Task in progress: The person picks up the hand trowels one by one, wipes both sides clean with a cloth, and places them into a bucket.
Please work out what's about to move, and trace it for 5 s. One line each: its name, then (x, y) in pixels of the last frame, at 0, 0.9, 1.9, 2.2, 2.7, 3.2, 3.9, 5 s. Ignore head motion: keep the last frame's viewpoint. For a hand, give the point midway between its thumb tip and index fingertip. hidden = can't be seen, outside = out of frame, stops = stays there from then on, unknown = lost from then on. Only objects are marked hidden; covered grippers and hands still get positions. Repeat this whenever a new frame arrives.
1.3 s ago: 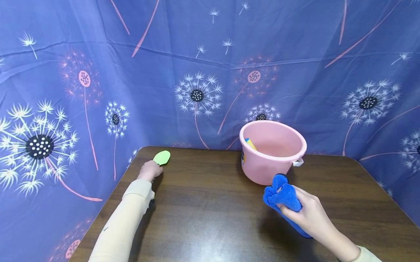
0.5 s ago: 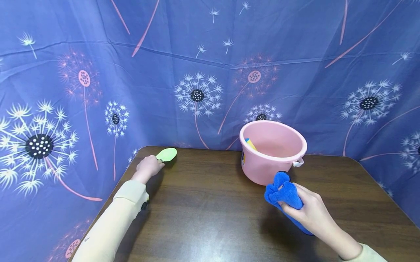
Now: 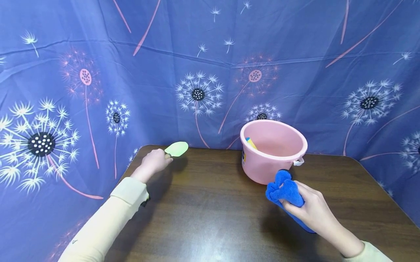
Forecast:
green hand trowel with wooden handle: (171, 151) (194, 154) (224, 177) (232, 182) (239, 184) (242, 186) (242, 189) (231, 188)
blue cloth with black trim: (287, 196) (288, 192) (284, 175) (284, 172) (276, 170) (270, 176) (272, 180) (285, 180)
left hand: (170, 161) (189, 164) (213, 185) (221, 189) (230, 191) (234, 192) (233, 194) (220, 194)
right hand: (289, 196) (290, 193) (286, 179) (278, 177) (264, 181) (255, 190) (258, 195) (269, 195)

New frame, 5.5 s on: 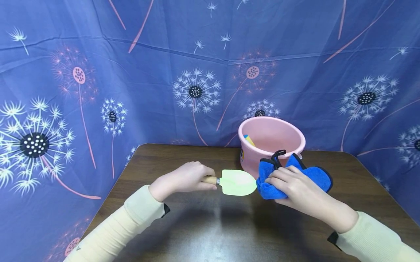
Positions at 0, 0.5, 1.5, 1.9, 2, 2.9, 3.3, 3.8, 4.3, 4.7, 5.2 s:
green hand trowel with wooden handle: (226, 182) (225, 181) (238, 186) (239, 186) (239, 186) (235, 188) (233, 188) (228, 186) (226, 186) (225, 183) (221, 180)
blue cloth with black trim: (289, 179) (297, 179) (275, 167) (267, 172) (267, 173) (269, 180) (273, 180) (282, 180) (287, 181) (291, 181) (299, 178)
left hand: (217, 189) (215, 188) (227, 192) (230, 192) (230, 192) (226, 195) (222, 194) (218, 192) (214, 191) (212, 190) (211, 187)
right hand: (273, 193) (282, 190) (258, 180) (251, 189) (250, 190) (253, 197) (259, 195) (264, 194) (271, 194) (275, 194) (283, 189)

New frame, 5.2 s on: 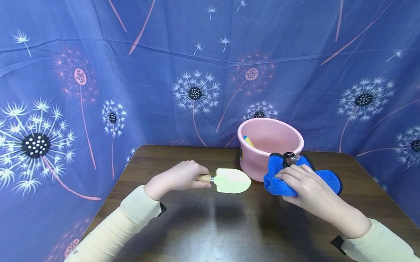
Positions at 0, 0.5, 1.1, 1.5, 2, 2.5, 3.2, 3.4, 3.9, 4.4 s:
green hand trowel with wooden handle: (221, 180) (230, 185) (234, 185) (235, 185) (234, 186) (233, 187) (231, 187) (230, 187) (227, 185) (225, 181)
blue cloth with black trim: (297, 178) (286, 170) (265, 174) (261, 177) (261, 181) (264, 181) (273, 183) (278, 183) (287, 185) (292, 189)
left hand: (211, 187) (218, 191) (225, 191) (227, 191) (225, 192) (224, 193) (220, 192) (219, 192) (215, 191) (214, 188)
right hand: (282, 188) (272, 180) (250, 189) (244, 192) (246, 197) (248, 199) (256, 199) (261, 199) (267, 198) (276, 196)

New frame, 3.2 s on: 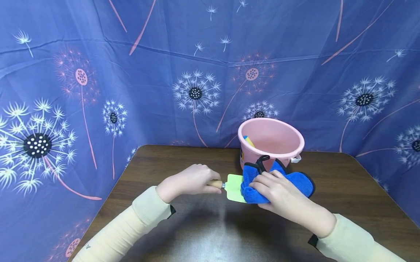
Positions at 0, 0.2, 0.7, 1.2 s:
blue cloth with black trim: (273, 183) (278, 183) (287, 185) (292, 188)
right hand: (257, 199) (261, 199) (267, 197) (276, 196)

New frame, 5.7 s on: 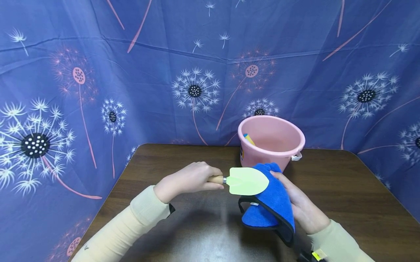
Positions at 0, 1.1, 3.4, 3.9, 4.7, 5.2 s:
green hand trowel with wooden handle: (234, 181) (226, 179) (246, 183) (244, 184) (235, 186) (232, 185)
left hand: (224, 189) (215, 186) (234, 189) (232, 190) (224, 191) (220, 191)
right hand: (272, 175) (285, 175) unknown

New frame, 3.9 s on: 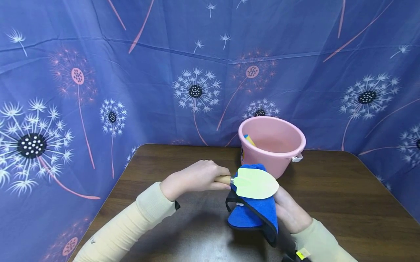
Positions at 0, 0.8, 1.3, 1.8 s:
green hand trowel with wooden handle: (242, 182) (234, 184) (231, 183) (226, 182)
blue cloth with black trim: hidden (266, 203) (273, 202) (279, 201)
left hand: (230, 188) (222, 189) (218, 189) (214, 188)

